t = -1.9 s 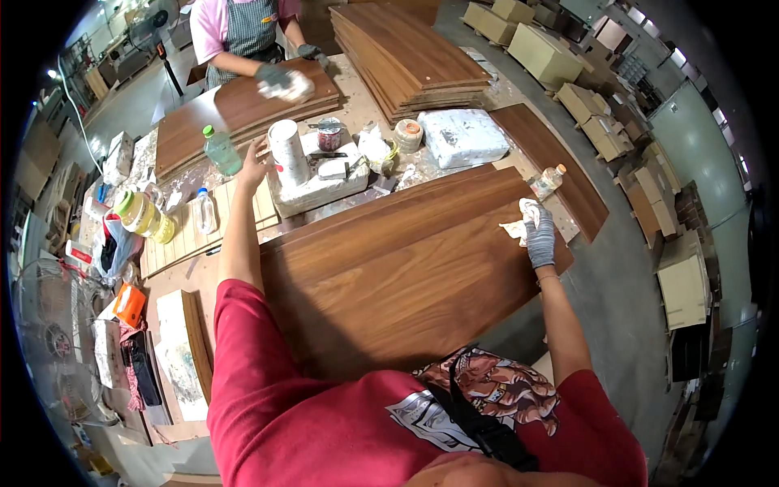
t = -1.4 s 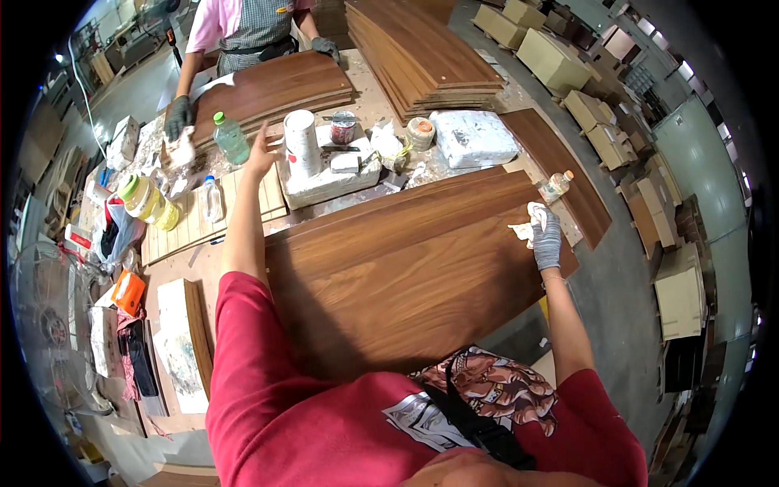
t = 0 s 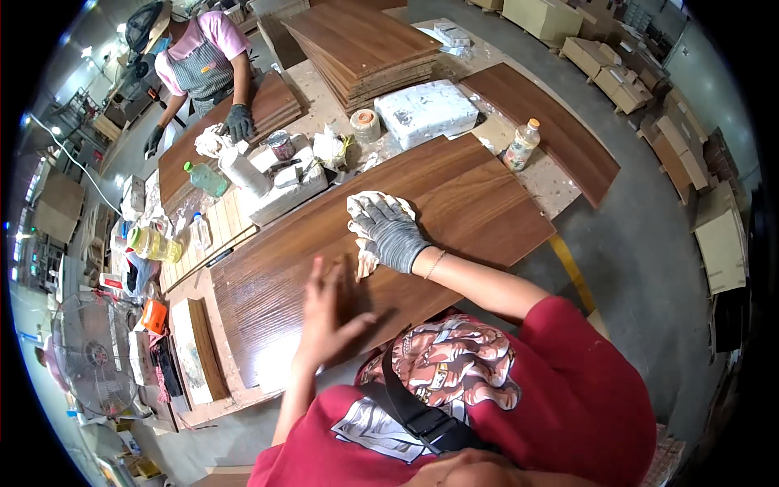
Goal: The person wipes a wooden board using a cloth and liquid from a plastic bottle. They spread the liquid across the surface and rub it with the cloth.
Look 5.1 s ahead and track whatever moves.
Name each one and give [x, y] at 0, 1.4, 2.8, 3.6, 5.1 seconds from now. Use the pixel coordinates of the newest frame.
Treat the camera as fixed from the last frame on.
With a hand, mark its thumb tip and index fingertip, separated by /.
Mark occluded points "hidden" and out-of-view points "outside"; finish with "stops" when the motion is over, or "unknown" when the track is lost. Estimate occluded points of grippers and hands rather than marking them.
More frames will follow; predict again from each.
white cloth: [369, 219] [497, 211] [245, 250] [492, 138] [254, 334]
left hand: [372, 314]/[343, 262] [407, 339]/[389, 286] [307, 378]/[262, 357] [310, 378]/[260, 358] [310, 377]/[268, 389]
right hand: [371, 221]/[366, 201] [501, 225]/[486, 207] [234, 263]/[236, 257] [476, 127]/[476, 127] [251, 337]/[244, 336]

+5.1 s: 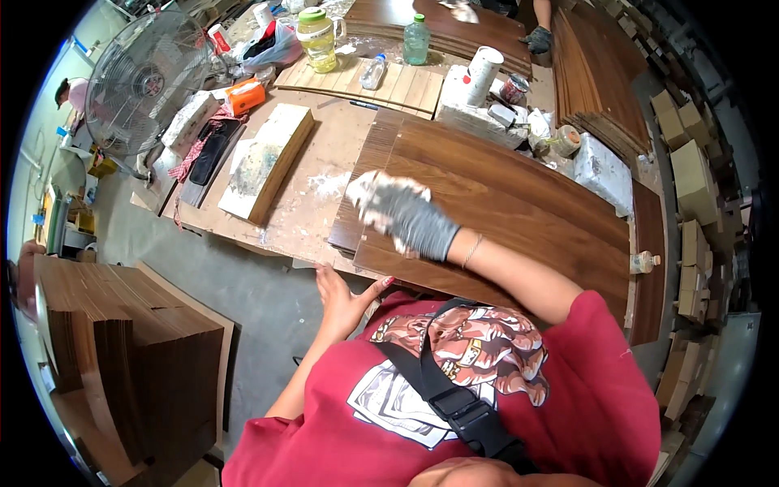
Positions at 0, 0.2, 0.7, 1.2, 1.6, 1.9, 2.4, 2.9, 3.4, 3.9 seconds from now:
white cloth: [377, 201] [388, 181] [414, 175] [405, 176] [413, 181] [376, 261] [361, 262] [528, 282] [375, 243] [431, 175]
left hand: [382, 280]/[321, 255] [391, 271]/[395, 277] [326, 232]/[333, 211] [261, 264]/[274, 269] [291, 250]/[312, 271] [323, 238]/[348, 262] [332, 226]/[354, 237] [346, 247]/[356, 255] [334, 240]/[346, 254] [258, 244]/[278, 245]
right hand: [375, 202]/[362, 193] [388, 209]/[373, 198] [409, 191]/[400, 175] [393, 197]/[386, 185] [409, 196]/[396, 182] [391, 298]/[365, 277] [364, 294]/[343, 270] [521, 317]/[515, 291] [373, 274]/[357, 252] [432, 204]/[425, 180]

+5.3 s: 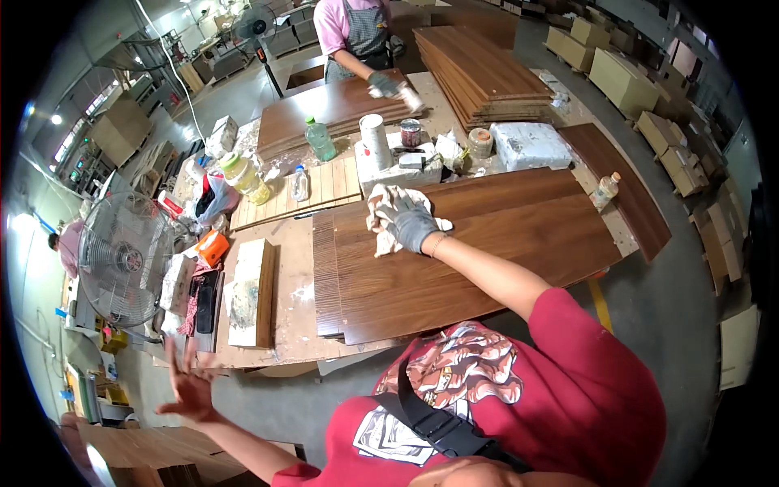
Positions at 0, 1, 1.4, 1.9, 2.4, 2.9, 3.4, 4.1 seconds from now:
white cloth: [392, 213] [451, 222] [498, 250] [616, 259] [410, 287] [567, 180] [473, 184] [312, 270]
brown wooden board: [475, 258] [475, 258] [475, 258] [463, 254] [450, 248] [441, 251] [441, 259] [427, 258]
left hand: [166, 395]/[169, 335] [336, 259]/[330, 234] [341, 254]/[334, 230] [332, 249]/[331, 228] [295, 300]/[297, 282] [297, 331]/[314, 356] [316, 351]/[338, 359] [312, 345]/[339, 357]
right hand: [369, 237]/[361, 220] [451, 229]/[450, 205] [494, 259]/[493, 229] [617, 251]/[622, 240] [409, 303]/[407, 287] [550, 180]/[553, 168] [472, 194]/[462, 181] [317, 288]/[300, 282]

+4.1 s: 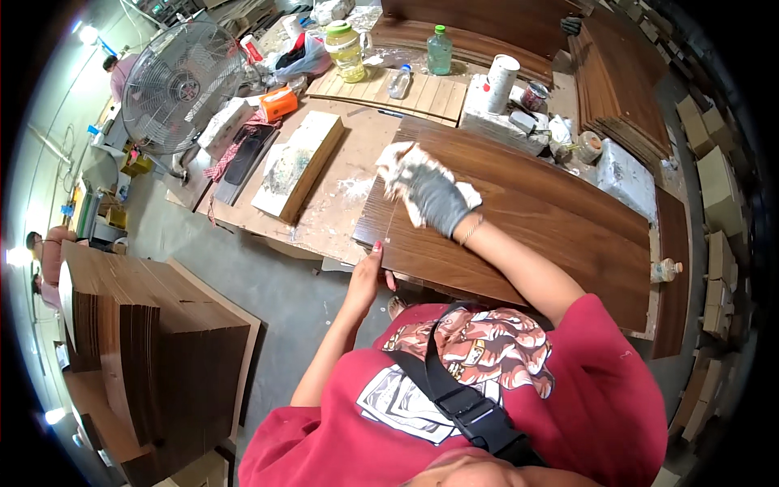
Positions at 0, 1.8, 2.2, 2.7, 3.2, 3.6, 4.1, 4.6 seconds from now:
white cloth: [408, 173] [589, 276] [656, 324] [575, 241] [587, 259] [634, 228] [511, 152] [420, 132]
brown wooden board: [529, 229] [531, 232] [523, 227] [549, 238] [524, 226] stops
left hand: [372, 246]/[390, 270] [424, 200]/[419, 174] [410, 190]/[403, 168] [575, 266]/[577, 235] [574, 274]/[579, 259] [445, 224]/[448, 202] [398, 254]/[358, 251] [401, 254]/[379, 243]
right hand: [404, 192]/[389, 178] [582, 289]/[591, 272] [658, 329]/[662, 321] [552, 270]/[563, 245] [571, 287]/[585, 248] [623, 224]/[628, 221] [503, 157]/[501, 150] [411, 144]/[409, 124]

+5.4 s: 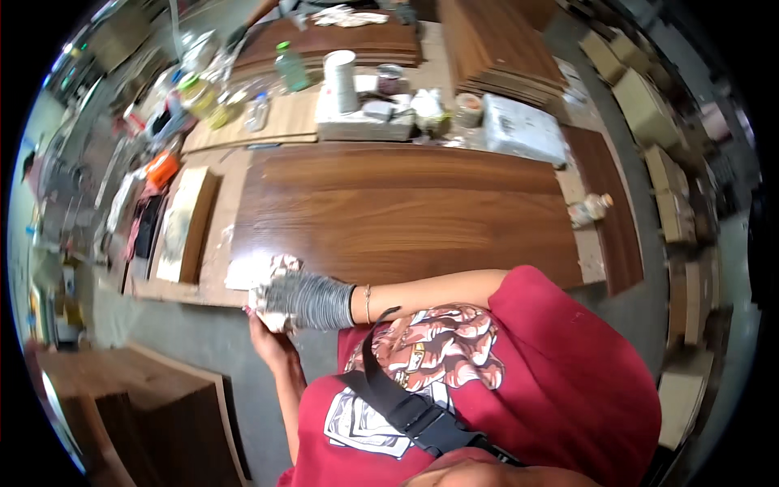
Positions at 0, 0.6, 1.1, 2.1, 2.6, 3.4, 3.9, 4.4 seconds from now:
white cloth: [273, 292] [493, 168] [530, 175] [617, 184] [590, 192] [599, 284] [641, 275] [617, 268]
plastic bottle with orange cap: [589, 211] [589, 211] [589, 211] [589, 211] [573, 213] [627, 257] [617, 255] [634, 230]
brown wooden board: [414, 231] [414, 231] [427, 225] [447, 219] [439, 223] [438, 222] [430, 222] [429, 221]
left hand: [250, 309]/[261, 293] [309, 249]/[314, 233] [459, 296]/[465, 241] [453, 297]/[466, 241] [454, 302]/[458, 245] stops
right hand: [289, 321]/[266, 303] [483, 172]/[487, 169] [529, 181]/[530, 164] [614, 187]/[619, 175] [586, 193]/[597, 185] [623, 280]/[620, 267] [646, 270]/[650, 263] [638, 259]/[634, 251]

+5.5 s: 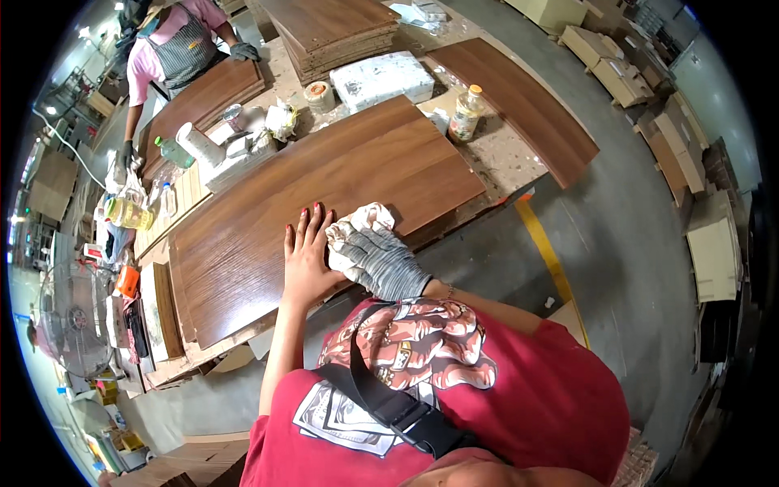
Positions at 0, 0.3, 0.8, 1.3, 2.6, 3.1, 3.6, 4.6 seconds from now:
white cloth: [355, 235] [461, 179] [383, 209] [213, 256] [203, 281] [306, 261] [299, 230] [417, 113]
brown wooden board: [319, 213] [314, 213] [298, 222] [297, 211] [286, 224] [299, 226] [310, 226] [311, 237]
left hand: [350, 268]/[329, 212] [316, 299]/[289, 244] [231, 345]/[205, 326] [220, 328]/[218, 318] [220, 341]/[234, 338] [194, 345]/[217, 346] [229, 273]/[225, 255] [236, 283]/[209, 276]
right hand: [359, 254]/[351, 228] [454, 188]/[453, 162] [372, 234]/[366, 202] [216, 283]/[204, 264] [208, 302]/[199, 287] [313, 276]/[296, 258] [301, 245]/[287, 217] [396, 122]/[395, 109]

